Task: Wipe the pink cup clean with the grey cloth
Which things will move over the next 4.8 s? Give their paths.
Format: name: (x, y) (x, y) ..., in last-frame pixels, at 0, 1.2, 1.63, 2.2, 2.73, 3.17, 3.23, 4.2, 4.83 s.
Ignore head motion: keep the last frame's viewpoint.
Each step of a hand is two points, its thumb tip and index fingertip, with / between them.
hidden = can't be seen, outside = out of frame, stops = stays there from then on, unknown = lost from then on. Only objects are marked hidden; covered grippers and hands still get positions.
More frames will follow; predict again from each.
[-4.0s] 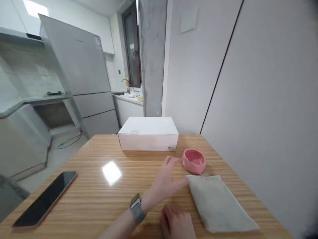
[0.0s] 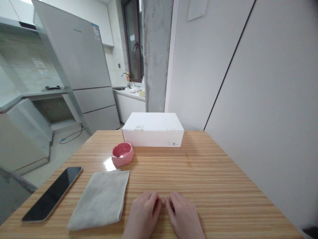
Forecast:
pink faceted cup: (123, 154) (123, 154) (123, 154) (123, 154) (123, 154) (133, 154) (134, 154) (158, 155) (157, 155)
grey cloth: (102, 199) (102, 199) (102, 199) (102, 199) (102, 199) (102, 199) (102, 199) (102, 199) (103, 214)

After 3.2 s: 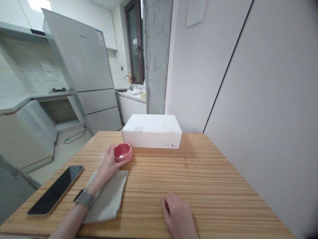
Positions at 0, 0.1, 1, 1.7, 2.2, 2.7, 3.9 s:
pink faceted cup: (132, 155) (133, 155) (156, 156) (155, 156) (155, 156) (155, 156) hidden
grey cloth: (106, 197) (106, 197) (106, 197) (100, 209) (149, 196) (177, 209) (198, 183)
right hand: (164, 198)/(164, 207) (164, 198)/(164, 207) (166, 200)/(164, 208) (164, 199)/(164, 209) (169, 193)/(160, 189) (184, 200)/(174, 199) (207, 175)/(202, 172)

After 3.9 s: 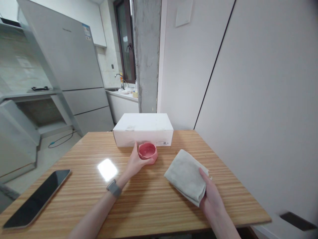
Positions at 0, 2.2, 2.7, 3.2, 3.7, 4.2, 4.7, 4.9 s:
pink faceted cup: hidden hidden (150, 161) (142, 171) (152, 159) (144, 168) (150, 159) (142, 167)
grey cloth: (187, 176) (147, 162) (152, 152) (149, 162) (155, 152) (150, 161) (154, 152) (147, 161)
right hand: (196, 168)/(192, 166) (148, 179)/(143, 173) (154, 170)/(148, 160) (147, 178)/(143, 172) (154, 168)/(149, 161) (147, 178)/(144, 173) (155, 169)/(150, 158) (148, 177)/(143, 171)

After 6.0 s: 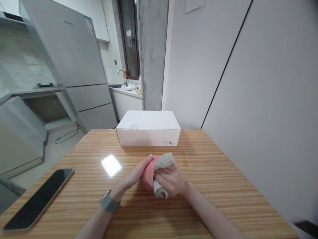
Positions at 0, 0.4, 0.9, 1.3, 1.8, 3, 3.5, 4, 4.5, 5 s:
pink faceted cup: (151, 173) (158, 164) (150, 172) (157, 164) (152, 171) (154, 168) (158, 165) (154, 165) (154, 166) (154, 170)
grey cloth: (163, 172) (169, 163) (162, 173) (170, 164) (163, 171) (166, 170) (171, 166) (168, 166) (170, 147) (162, 155)
left hand: (154, 155)/(160, 161) (153, 157)/(161, 156) (151, 153)/(160, 158) (153, 156)/(161, 157) (155, 157)/(160, 160) (154, 156)/(159, 161) (157, 161)/(160, 157) (154, 155)/(156, 152) (147, 151)/(162, 157) (146, 150)/(161, 159)
right hand: (156, 185)/(151, 178) (165, 177)/(158, 166) (156, 185)/(151, 179) (165, 178)/(158, 170) (158, 184)/(153, 175) (159, 185)/(156, 177) (164, 181)/(158, 168) (160, 182)/(154, 165) (176, 144)/(167, 144) (163, 151)/(155, 152)

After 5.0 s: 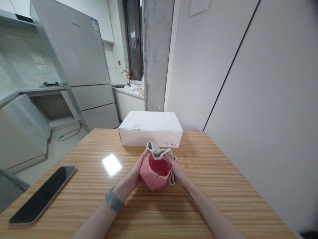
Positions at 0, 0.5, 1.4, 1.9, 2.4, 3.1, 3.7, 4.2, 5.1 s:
pink faceted cup: (155, 171) (154, 164) (157, 163) (160, 170) (157, 163) (164, 168) (160, 162) (162, 163) (152, 156)
grey cloth: (163, 156) (163, 160) (166, 154) (166, 156) (166, 154) (167, 152) (167, 150) (169, 151) (164, 154)
left hand: (148, 151)/(162, 160) (146, 152)/(152, 152) (153, 157)/(151, 159) (151, 154)/(161, 159) (150, 152)/(156, 154) (154, 158)/(160, 161) (155, 159)/(157, 159) (151, 153)/(159, 157) (150, 153)/(152, 150)
right hand: (164, 153)/(157, 153) (167, 158)/(159, 155) (169, 155)/(163, 150) (171, 153)/(165, 154) (169, 153)/(164, 151) (172, 151)/(168, 151) (171, 154)/(168, 148) (174, 153)/(170, 148) (166, 163)/(161, 156)

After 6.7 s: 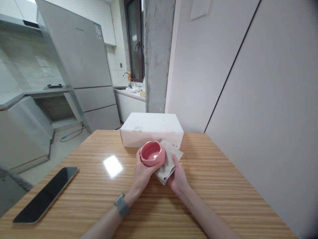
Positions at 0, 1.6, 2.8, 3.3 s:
pink faceted cup: (153, 155) hidden (161, 163) (164, 165)
grey cloth: (168, 161) (166, 180) (178, 155) (220, 207)
right hand: (170, 154)/(164, 151) (166, 156)/(156, 156) (180, 153)/(175, 151) (221, 178)/(212, 178)

